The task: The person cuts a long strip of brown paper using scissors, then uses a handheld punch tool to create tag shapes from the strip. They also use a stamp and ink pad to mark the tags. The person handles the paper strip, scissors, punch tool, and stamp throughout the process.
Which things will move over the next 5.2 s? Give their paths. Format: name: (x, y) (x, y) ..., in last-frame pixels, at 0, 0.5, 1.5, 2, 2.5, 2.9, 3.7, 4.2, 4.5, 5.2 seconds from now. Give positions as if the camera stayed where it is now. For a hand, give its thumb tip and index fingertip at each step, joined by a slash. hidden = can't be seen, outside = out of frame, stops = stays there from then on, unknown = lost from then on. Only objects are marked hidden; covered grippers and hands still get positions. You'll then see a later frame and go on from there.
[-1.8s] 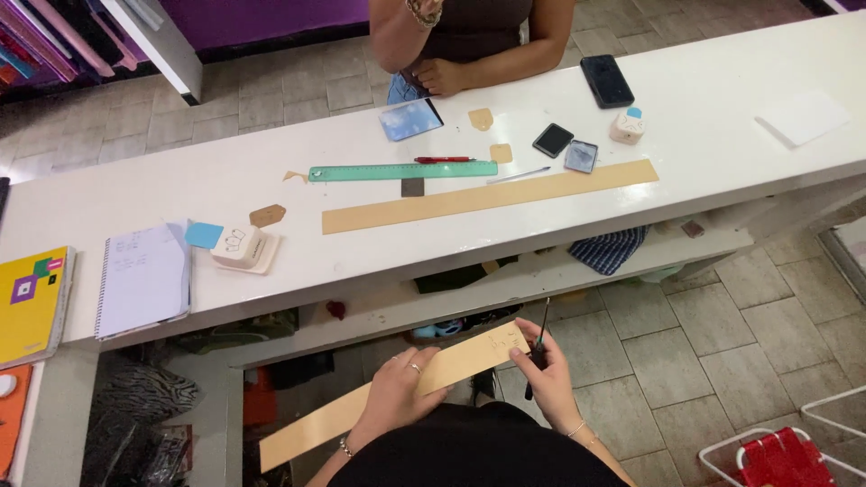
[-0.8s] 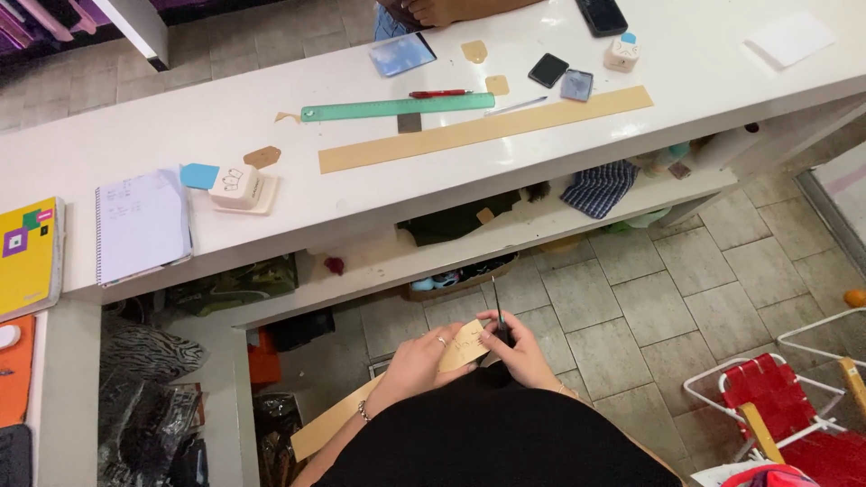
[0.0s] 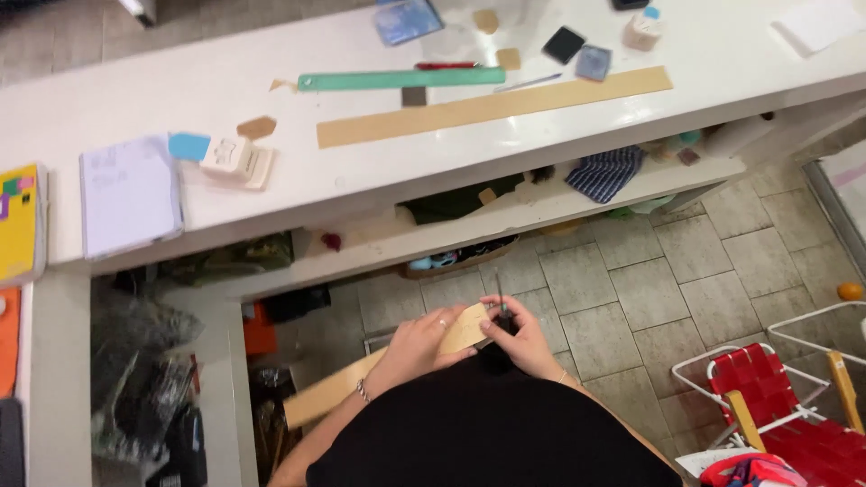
brown paper strip with handwriting: (388, 365) (414, 280) (452, 162) (473, 151) (455, 161) stops
plain brown paper strip: (495, 107) (495, 107) (495, 107) (495, 107) (489, 115) (488, 112) (506, 140) (477, 141) (455, 139) (394, 121)
dark-handled scissors: (503, 314) (515, 259) (475, 104) (475, 104) (475, 104) (475, 104) hidden hidden hidden hidden
cream tag punch with blue lever: (230, 158) (230, 158) (230, 158) (230, 158) (230, 158) (230, 158) (230, 158) (230, 158) (211, 146) (142, 162)
left hand: (472, 354)/(468, 307) (408, 284)/(414, 272) (367, 161)/(363, 168) (344, 139)/(331, 113) (341, 151)/(328, 122) (331, 132)/(321, 101) (372, 166)/(353, 146) (239, 155)/(185, 167) (204, 139)/(201, 141) (103, 203)/(121, 151)
right hand: (478, 325)/(480, 300) (506, 270)/(520, 239) (503, 174)/(482, 129) (502, 158)/(492, 116) (513, 108)/(515, 78) (517, 119)/(513, 88) (514, 153)/(497, 112) (444, 148)/(429, 109) (422, 155)/(407, 114) (407, 143)/(361, 95)

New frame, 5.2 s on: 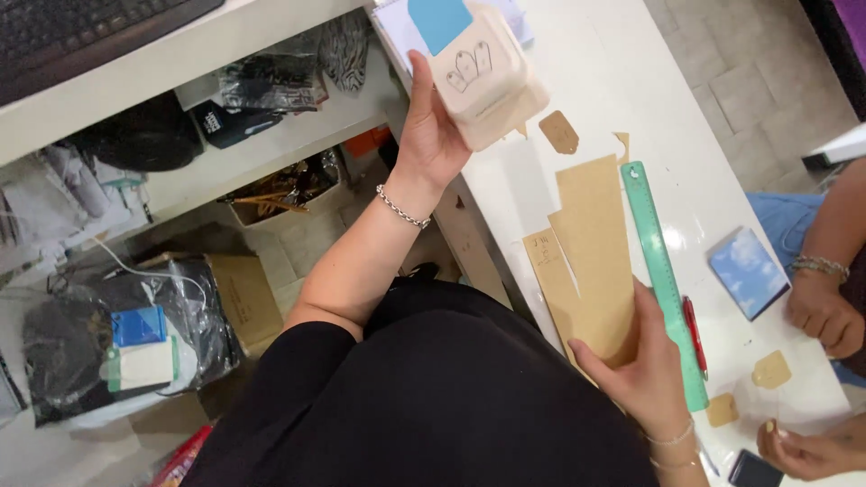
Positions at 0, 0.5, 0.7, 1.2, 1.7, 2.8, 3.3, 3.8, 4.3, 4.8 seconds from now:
plain brown paper strip: (605, 298) (585, 223) (555, 226) (500, 262) (514, 261) (519, 247) (514, 245) (514, 243) (504, 246) (516, 259)
cream tag punch with blue lever: (474, 70) (474, 88) (440, 100) (430, 151) (453, 163) (474, 161) (468, 157) (469, 157) (479, 153) (482, 156)
left hand: (412, 55)/(484, 35) (394, 88)/(440, 62) (346, 91)/(456, 29) (327, 158)/(377, 157) (345, 162)/(399, 178) (360, 157)/(427, 159) (346, 151)/(422, 144) (355, 150)/(419, 146) (371, 143)/(438, 145) (388, 149)/(439, 172)
right hand: (574, 345)/(625, 274) (543, 269)/(617, 210) (526, 277)/(571, 221) (504, 301)/(512, 265) (510, 302)/(534, 266) (513, 284)/(539, 251) (510, 284)/(534, 247) (507, 282)/(541, 232) (486, 264)/(516, 203) (486, 298)/(511, 203)

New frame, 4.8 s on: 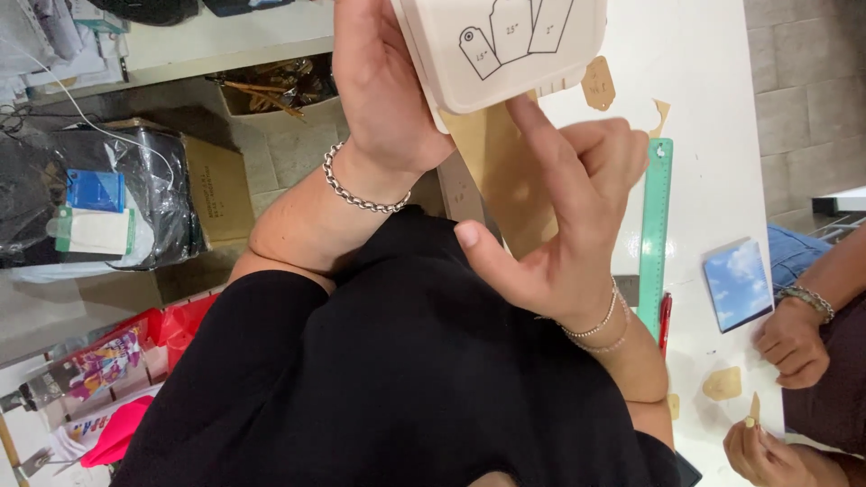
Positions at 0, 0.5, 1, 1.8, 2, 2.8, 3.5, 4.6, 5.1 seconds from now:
plain brown paper strip: (507, 176) (516, 182) (525, 174) (542, 174) (536, 176) (536, 174) (537, 177) (551, 170) (548, 160)
cream tag punch with blue lever: (501, 43) (502, 43) (509, 35) (530, 38) (527, 40) (527, 43) (538, 48) hidden hidden
left hand: outside/(440, 25) outside outside outside/(470, 1) stops
right hand: (459, 216)/(521, 99) (491, 237)/(533, 129) (508, 219)/(559, 169) (519, 218)/(575, 180) (516, 216)/(572, 178) (517, 216)/(571, 175) (514, 215)/(565, 176) (525, 209)/(596, 129) (524, 202)/(597, 126)

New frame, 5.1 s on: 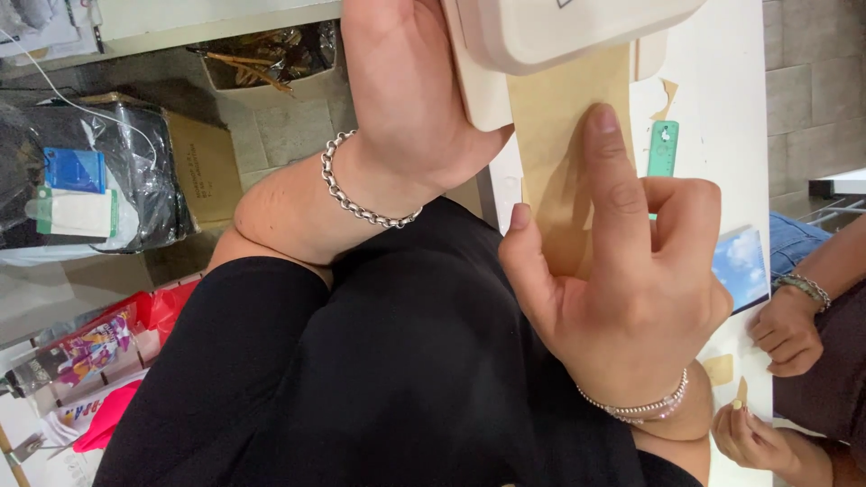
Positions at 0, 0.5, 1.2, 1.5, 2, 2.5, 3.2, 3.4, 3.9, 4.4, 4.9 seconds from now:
plain brown paper strip: (558, 156) (567, 151) (569, 162) (562, 160) (558, 161) (558, 165) (567, 171) (566, 171) (567, 168) (570, 164) (562, 163)
cream tag punch with blue lever: hidden (581, 35) (592, 29) (592, 33) (579, 41) (581, 44) (609, 42) (614, 40) (607, 40) (606, 42) (597, 39)
right hand: (530, 199)/(614, 121) (525, 182)/(600, 156) (541, 190)/(616, 120) (530, 194)/(599, 152) (527, 184)/(595, 152) (531, 176)/(597, 142) (534, 175)/(611, 131) (533, 179)/(614, 132) (531, 176)/(614, 131) (532, 176)/(614, 133) (529, 168)/(606, 120)

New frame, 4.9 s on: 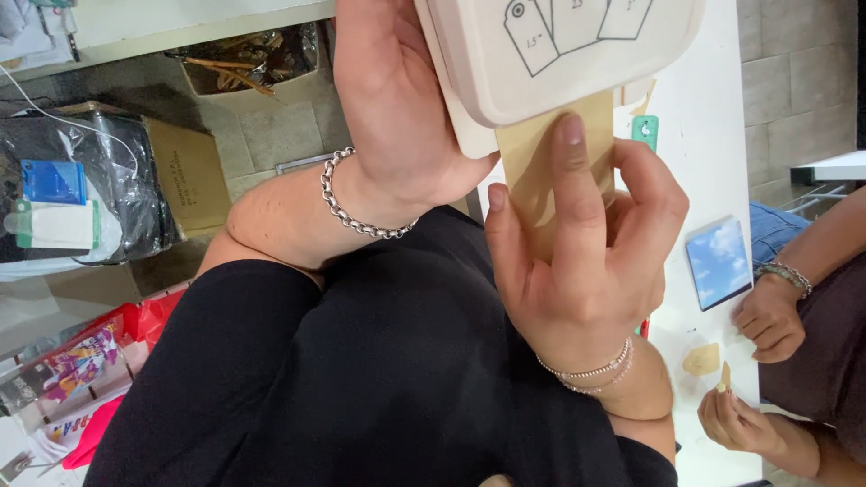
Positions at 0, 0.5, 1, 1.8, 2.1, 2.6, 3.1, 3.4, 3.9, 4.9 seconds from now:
plain brown paper strip: (536, 169) (529, 130) (537, 172) (557, 227) (546, 250) (531, 253) (553, 260) (548, 262) stops
cream tag punch with blue lever: (560, 49) (531, 29) (558, 51) (676, 65) (709, 87) (744, 84) (771, 94) (775, 102) (779, 110) (778, 116)
left hand: outside outside outside (595, 77)/outside (589, 133)/outside (586, 157)/(646, 29) (586, 164)/(657, 31) (590, 168)/(662, 43) (587, 175)/(658, 52) (587, 176)/(662, 50)
right hand: (505, 174)/(576, 127) (518, 152)/(555, 91) (541, 131)/(543, 121) (630, 176)/(625, 199) (610, 219)/(611, 240) (593, 236)/(599, 172) (649, 258)/(666, 118) (646, 257)/(674, 133) (650, 259)/(672, 150) (604, 221)/(612, 166)

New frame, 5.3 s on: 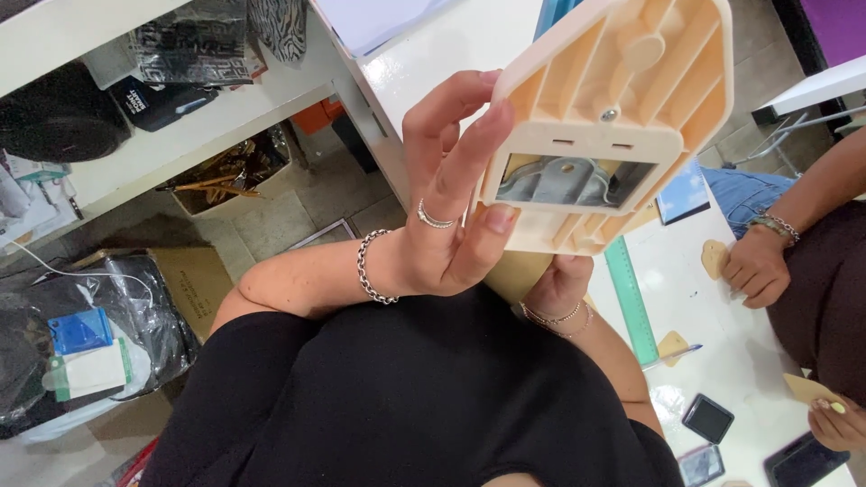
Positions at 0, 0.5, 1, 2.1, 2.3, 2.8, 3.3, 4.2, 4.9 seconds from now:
cream tag punch with blue lever: (601, 130) (603, 127) (594, 125) (596, 126) (590, 125) (591, 121) (591, 121) (580, 124) (586, 128)
left hand: (495, 204)/(500, 111) (500, 203)/(502, 109) (492, 202)/(493, 110) (492, 201)/(493, 108) (489, 200)/(485, 107) (489, 199)/(490, 105) (491, 199)/(488, 105) (523, 209)/(484, 114) (525, 201)/(490, 124)
right hand: (561, 244)/(544, 188) (564, 239)/(550, 183) (559, 240)/(550, 188) (559, 235)/(549, 186) (552, 236)/(556, 185) (565, 237)/(547, 172) (563, 234)/(552, 175) (558, 237)/(555, 180) (564, 244)/(570, 173)

